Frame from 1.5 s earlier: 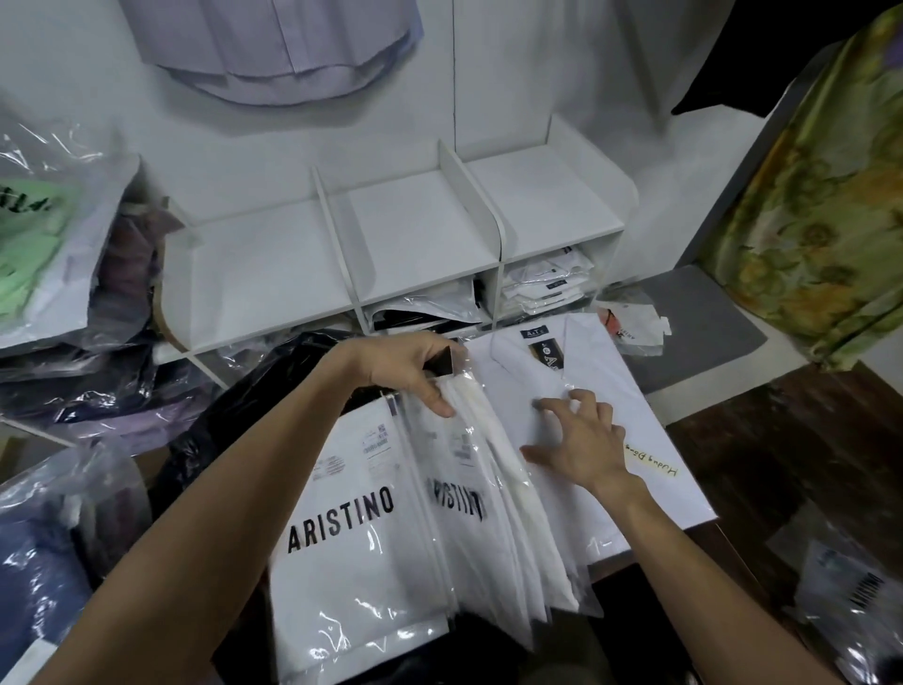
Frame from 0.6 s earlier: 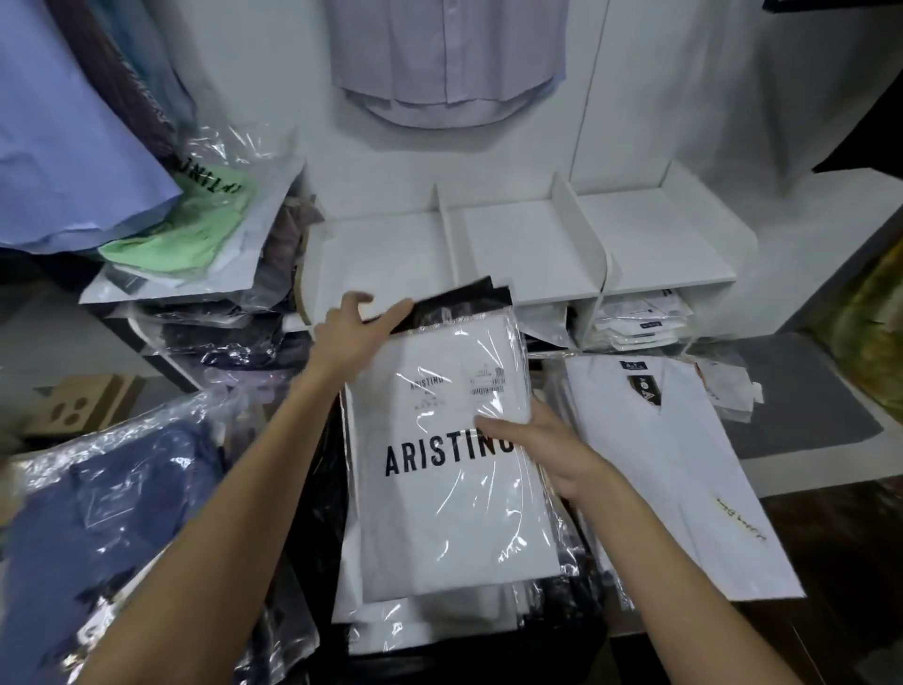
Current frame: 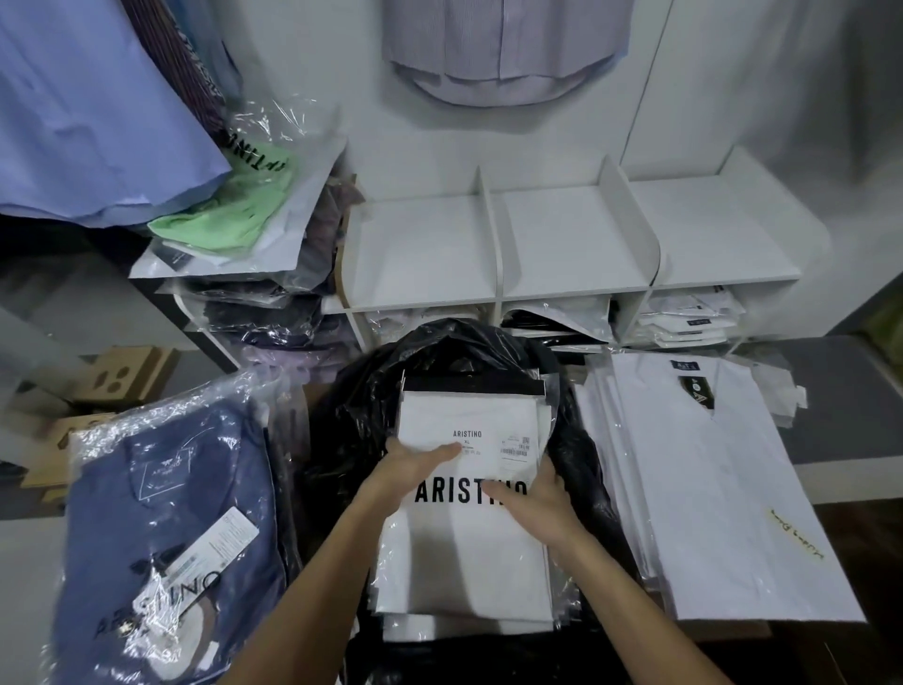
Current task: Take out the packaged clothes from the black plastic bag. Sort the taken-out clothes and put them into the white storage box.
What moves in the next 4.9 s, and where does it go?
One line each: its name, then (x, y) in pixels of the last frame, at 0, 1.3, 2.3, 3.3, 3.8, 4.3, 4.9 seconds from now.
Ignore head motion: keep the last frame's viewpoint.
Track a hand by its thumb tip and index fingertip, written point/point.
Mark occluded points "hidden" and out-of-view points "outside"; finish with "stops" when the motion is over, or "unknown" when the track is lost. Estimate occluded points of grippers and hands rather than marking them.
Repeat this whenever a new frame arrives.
stack of white Aristino packaged shirts: (468, 497) (488, 431) (521, 477) (521, 499) (498, 481) (471, 365) (449, 303)
left hand: (461, 439)/(407, 443) (459, 456)/(457, 431) (471, 451)/(440, 456) (513, 463)/(534, 443) (479, 434)/(498, 424) (434, 363)/(443, 340) (434, 311)/(401, 294)
right hand: (477, 483)/(517, 449) (514, 470)/(515, 452) (515, 439)/(518, 399) (508, 458)/(545, 402) (549, 408)/(580, 382) (554, 377)/(552, 373) (467, 295)/(505, 296)

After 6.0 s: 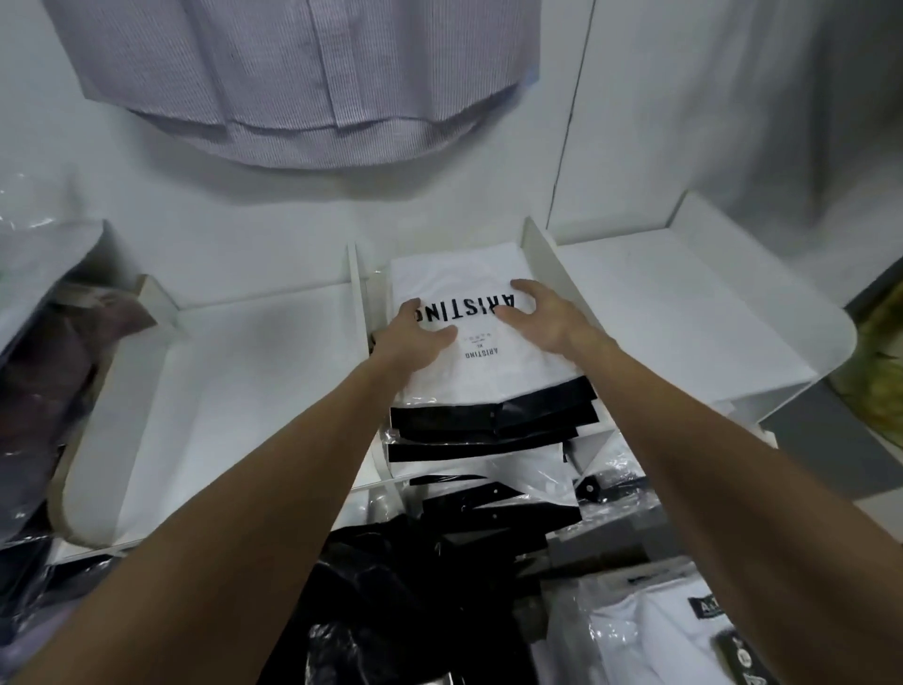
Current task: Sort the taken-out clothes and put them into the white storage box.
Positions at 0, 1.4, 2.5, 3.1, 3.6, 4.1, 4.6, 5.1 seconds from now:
stack of white Aristino packaged shirts: (477, 336) (457, 441) stops
left hand: (454, 324)/(416, 301) outside outside outside outside outside outside (423, 617)/(275, 436)
right hand: (495, 304)/(511, 281) outside outside outside outside outside outside (535, 572)/(591, 511)

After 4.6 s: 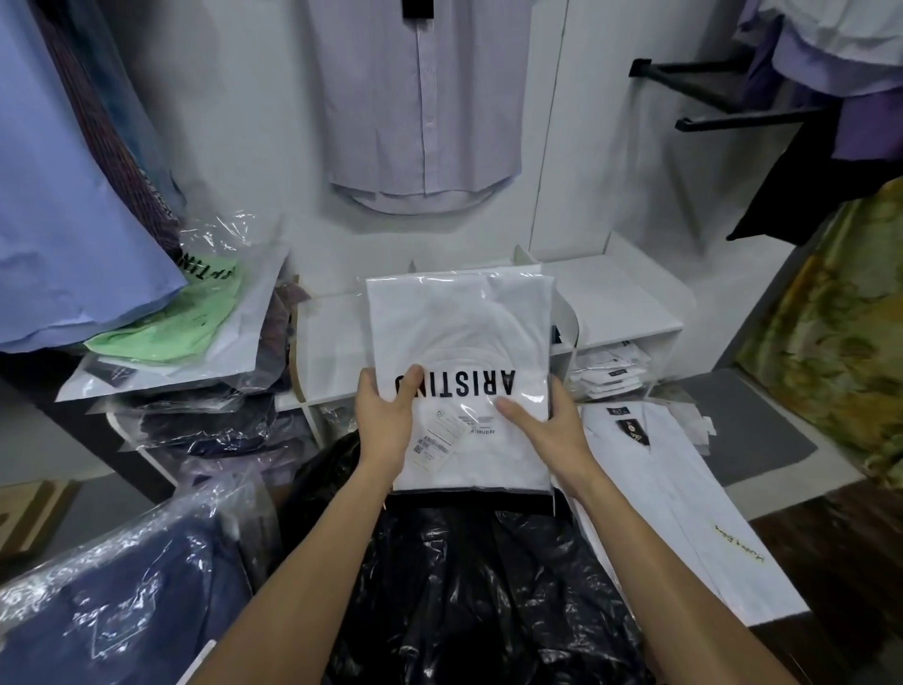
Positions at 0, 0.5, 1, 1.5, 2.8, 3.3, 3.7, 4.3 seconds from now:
stack of white Aristino packaged shirts with label: (463, 384) (498, 339) (500, 274) (489, 285) (500, 289) stops
packaged white shirts with yellow sticker: (674, 516) (674, 516) (674, 516) (674, 516) (627, 530) (586, 541) (587, 534) (575, 501)
left hand: (419, 364)/(399, 371) (493, 350)/(434, 299) (492, 276)/(459, 262) (483, 275)/(459, 270) (615, 460)/(568, 439) (625, 466)/(589, 474) (633, 469)/(623, 477) (604, 440)/(565, 446)
right hand: (502, 401)/(517, 378) (531, 335)/(550, 328) (520, 268)/(528, 251) (513, 270)/(518, 266) (672, 447)/(705, 445) (658, 454)/(653, 474) (649, 446)/(658, 458) (649, 445)/(633, 430)

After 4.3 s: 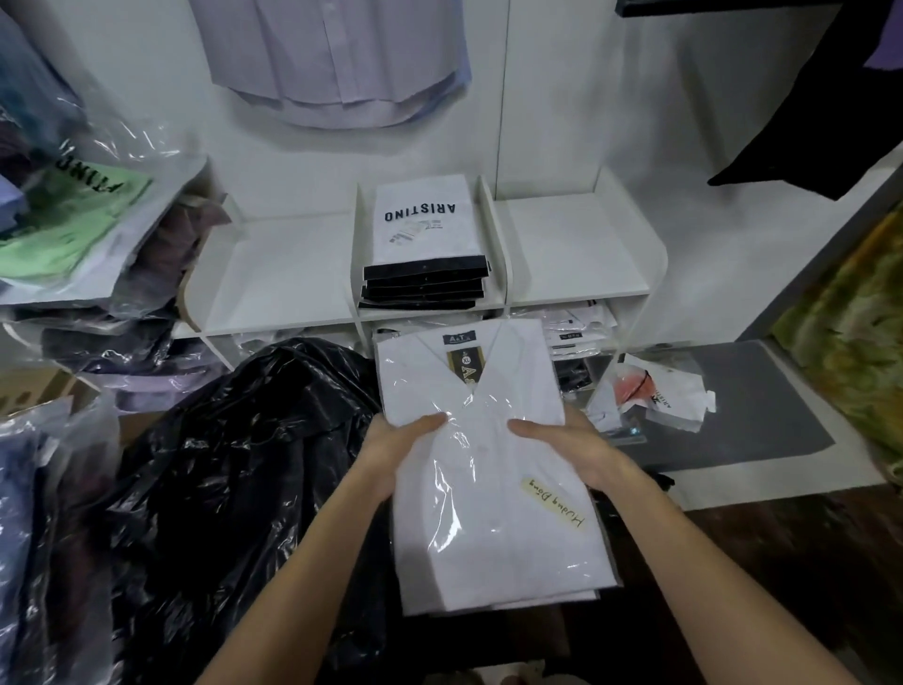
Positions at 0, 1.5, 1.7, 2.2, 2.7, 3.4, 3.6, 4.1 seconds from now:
packaged white shirts with yellow sticker: (487, 466) (482, 472) (461, 442) (425, 399) (431, 321) (528, 335) (571, 292) (564, 238)
left hand: (452, 420)/(429, 417) (504, 420)/(524, 408) (472, 385)/(484, 367) (415, 359)/(411, 342) (384, 308)/(379, 289) (524, 319)/(467, 290) (575, 278)/(505, 223) (569, 216)/(531, 196)
right hand: (508, 432)/(519, 409) (547, 432)/(567, 417) (536, 390)/(575, 342) (467, 422)/(483, 443) (458, 339)/(454, 340) (576, 306)/(590, 310) (619, 257)/(632, 259) (598, 196)/(612, 178)

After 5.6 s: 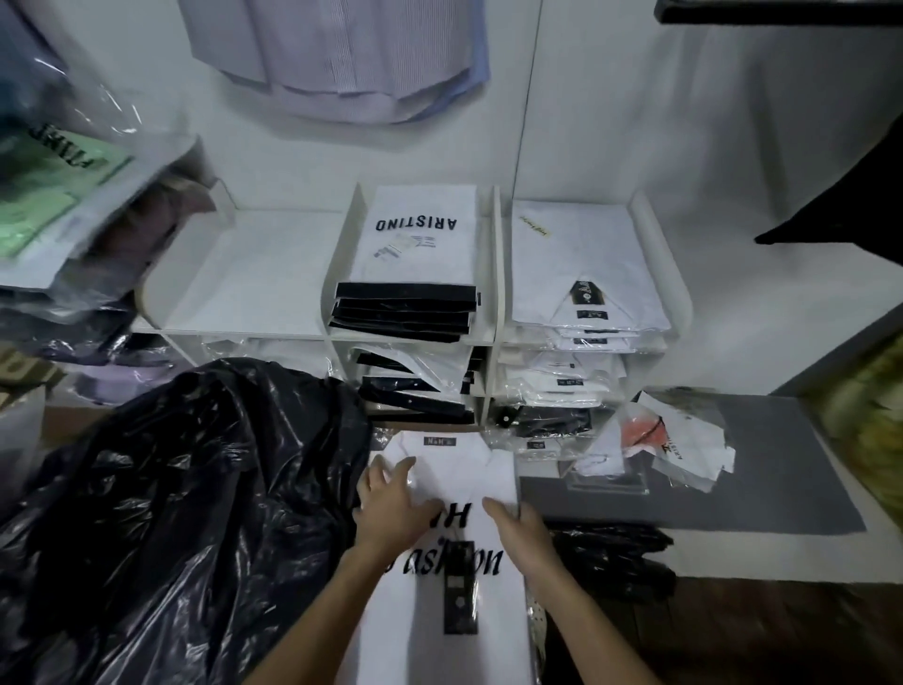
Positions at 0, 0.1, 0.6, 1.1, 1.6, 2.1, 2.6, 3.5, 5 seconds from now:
packaged white NH Fashion shirts: (449, 562) (436, 574) (445, 613) (459, 601) (438, 551) (411, 483) (439, 474) (580, 253) (563, 258)
black plastic bag: (190, 523) (190, 523) (190, 523) (190, 523) (190, 523) (190, 523) (190, 523) (190, 523) (193, 562)
left hand: (443, 502)/(413, 457) (438, 511)/(409, 463) (428, 500)/(436, 441) (450, 500)/(448, 469) (452, 477)/(431, 475) (382, 445)/(382, 443) (415, 451)/(390, 420) (556, 248)/(543, 231) (221, 453)/(228, 425)
right hand: (479, 501)/(492, 512) (469, 512)/(491, 513) (491, 508)/(507, 472) (510, 538)/(519, 496) (494, 457)/(490, 395) (476, 499)/(502, 464) (498, 459)/(519, 428) (622, 236)/(632, 226) (301, 555)/(379, 480)

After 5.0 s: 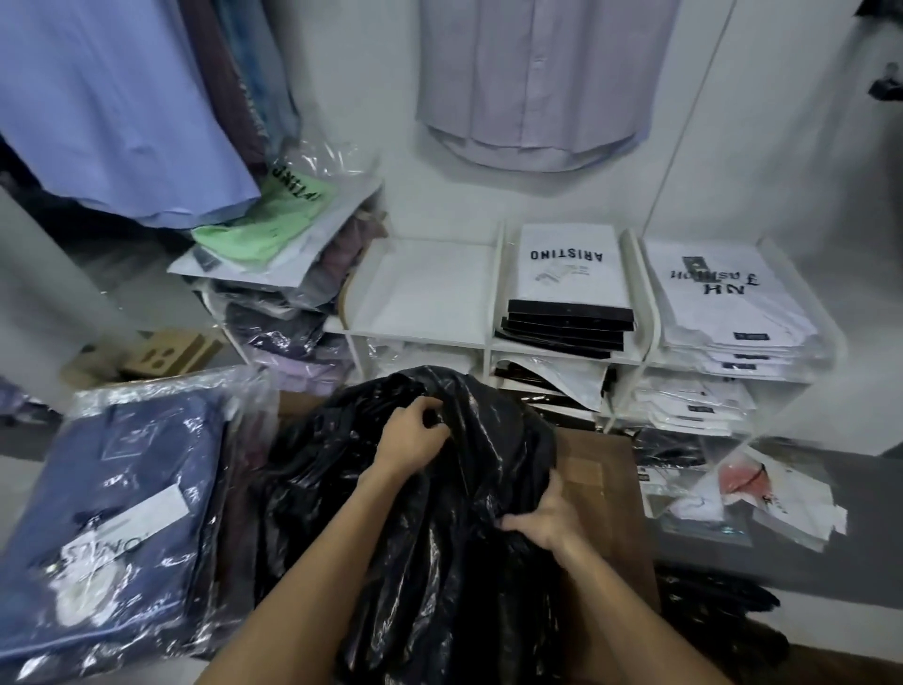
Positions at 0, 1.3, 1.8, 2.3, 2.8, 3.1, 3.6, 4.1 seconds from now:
black plastic bag: (423, 516) (472, 522) (347, 505) stops
stack of packaged blue and dark shirts: (120, 523) (120, 523) (133, 527) (144, 531) (159, 516) (148, 516) stops
left hand: (446, 426)/(442, 405) (287, 408)/(286, 386) (124, 412)/(135, 389) (100, 444)/(99, 444) (98, 457)/(105, 480) (93, 463)/(98, 485) (106, 463)/(52, 433) (153, 415)/(175, 353)
right hand: (496, 527)/(547, 473) (425, 381)/(449, 354) (219, 411)/(248, 399) (145, 447)/(219, 429) (169, 472)/(202, 477) (153, 447)/(176, 464) (170, 464)/(213, 456) (163, 514)/(196, 513)

